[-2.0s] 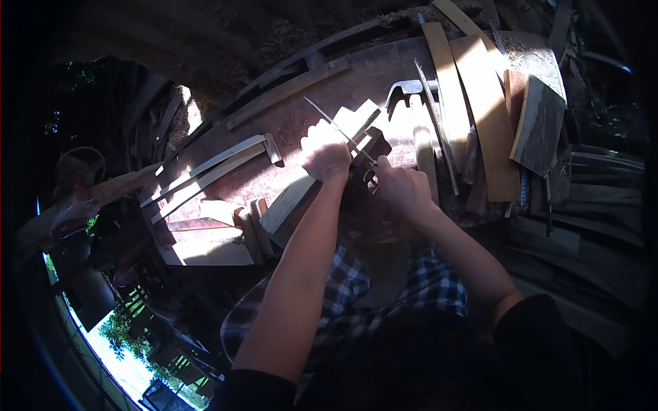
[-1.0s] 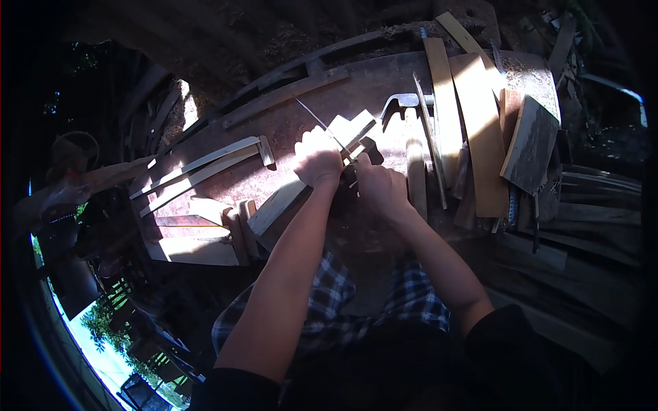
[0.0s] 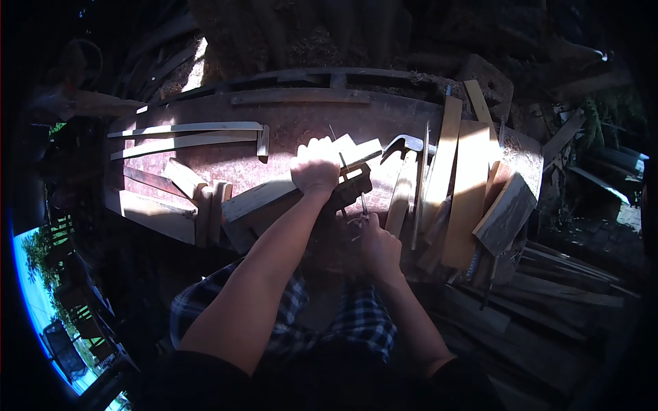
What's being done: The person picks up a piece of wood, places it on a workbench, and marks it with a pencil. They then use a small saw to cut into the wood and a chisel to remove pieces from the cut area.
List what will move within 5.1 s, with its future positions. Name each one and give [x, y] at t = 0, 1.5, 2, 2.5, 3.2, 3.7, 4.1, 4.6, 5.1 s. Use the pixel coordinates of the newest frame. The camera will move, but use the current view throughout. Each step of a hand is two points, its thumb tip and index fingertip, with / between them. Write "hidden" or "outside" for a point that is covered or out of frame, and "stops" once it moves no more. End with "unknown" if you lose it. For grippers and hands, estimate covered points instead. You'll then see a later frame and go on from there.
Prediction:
small hand saw with wrapped handle: [357, 185] [341, 164] [343, 162] [344, 164] [352, 181] [347, 168] [345, 169] [350, 163] [358, 187]
right hand: [362, 223]/[370, 224] [351, 194]/[359, 195] [353, 192]/[359, 190] [353, 194]/[361, 195] [359, 213]/[367, 214] [354, 195]/[362, 199] [353, 200]/[362, 204] [351, 187]/[359, 191] [367, 225]/[372, 223]

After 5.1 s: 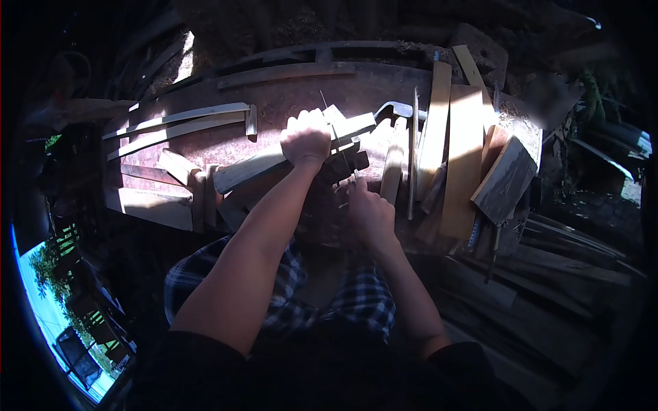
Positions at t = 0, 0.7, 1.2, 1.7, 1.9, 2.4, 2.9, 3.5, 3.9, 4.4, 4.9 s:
small hand saw with wrapped handle: [345, 156] [339, 140] [335, 124] [338, 129] [351, 160] [352, 161] [348, 152] [340, 136] [340, 134] [341, 136] [346, 144]
right hand: [358, 194]/[363, 192] [347, 175]/[354, 175] [346, 147]/[351, 147] [349, 159]/[356, 156] [366, 198]/[372, 196] [368, 204]/[374, 203] [360, 185]/[368, 188] [353, 166]/[359, 168] [348, 160]/[356, 164] [351, 161]/[359, 164] [354, 174]/[364, 179]

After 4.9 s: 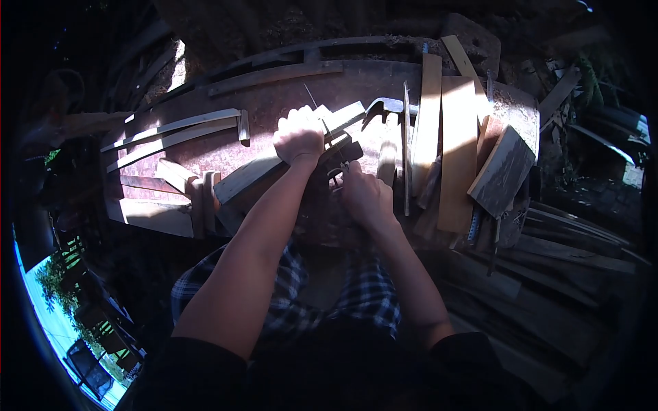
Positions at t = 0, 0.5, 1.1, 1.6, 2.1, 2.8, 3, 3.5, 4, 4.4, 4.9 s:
small hand saw with wrapped handle: [335, 145] [342, 154] [346, 160] [344, 157] [330, 129] [330, 128] [351, 133] [408, 157] [409, 170] stops
right hand: [345, 175]/[356, 178] [354, 191]/[364, 192] [356, 198]/[365, 200] [357, 191]/[365, 193] [342, 163]/[351, 164] [340, 162]/[347, 162] [344, 170]/[348, 169] [399, 201]/[414, 190] [408, 330]/[409, 328] [399, 347]/[394, 348] [401, 357]/[394, 357]

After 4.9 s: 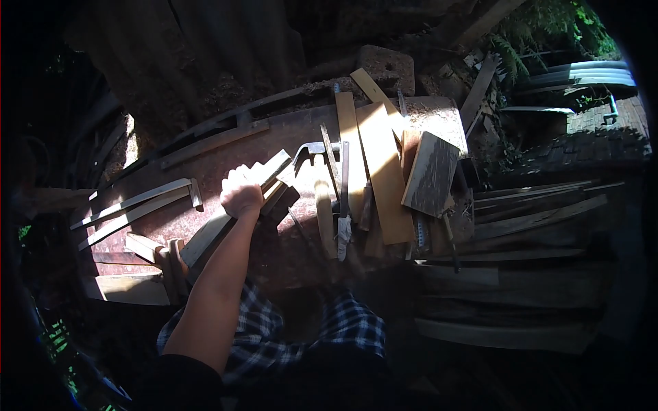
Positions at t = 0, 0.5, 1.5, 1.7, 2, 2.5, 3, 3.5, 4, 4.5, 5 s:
small hand saw with wrapped handle: [343, 200] [343, 200] [343, 200] [343, 200] [343, 200] [343, 200] [346, 203] [299, 190] [274, 191] [269, 189] [276, 197]
right hand: [398, 372]/[392, 375] [400, 379]/[393, 383] [419, 377]/[412, 383] [422, 378]/[414, 384] [415, 378]/[407, 385] [325, 270]/[326, 265] [343, 240]/[352, 225] [304, 224]/[311, 223] [287, 220]/[295, 218] [286, 219]/[290, 214] [294, 227]/[303, 223]

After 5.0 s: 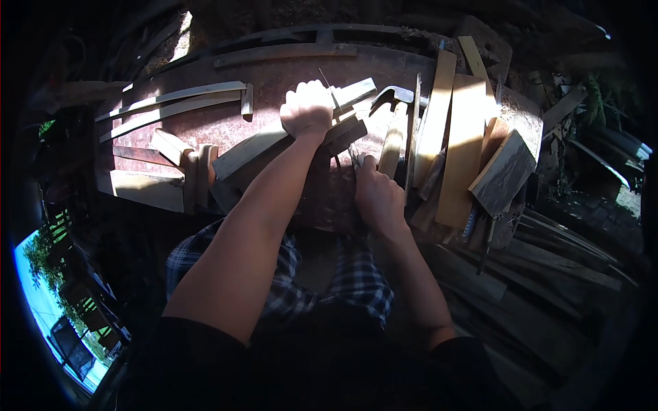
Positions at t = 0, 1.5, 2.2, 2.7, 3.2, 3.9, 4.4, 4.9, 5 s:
small hand saw with wrapped handle: [347, 132] [351, 140] [342, 115] [343, 123] [350, 140] [342, 115] [341, 114] [342, 121] [354, 150]
right hand: [360, 172]/[369, 171] [356, 177]/[367, 174] [347, 142]/[356, 141] [353, 158]/[362, 157] [359, 179]/[366, 177] [350, 149]/[359, 149] [346, 145]/[356, 144] [358, 164]/[363, 160] [366, 195]/[373, 191]

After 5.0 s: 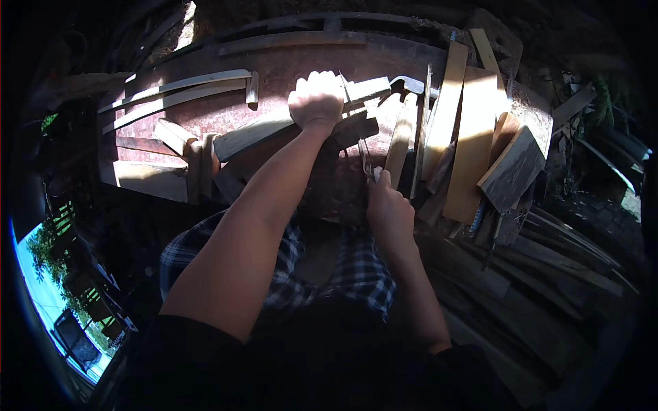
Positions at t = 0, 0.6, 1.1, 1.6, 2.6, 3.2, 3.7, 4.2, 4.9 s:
small hand saw with wrapped handle: [362, 141] [354, 122] [349, 103] [349, 100] [362, 132] [363, 134] [353, 113] [349, 102] [364, 138]
right hand: [374, 187]/[381, 183] [368, 162]/[376, 163] [352, 133]/[364, 135] [356, 133]/[365, 131] [371, 170]/[378, 167] [373, 174]/[383, 176] [364, 155]/[374, 152] [361, 140]/[369, 140] [372, 181]/[380, 179]

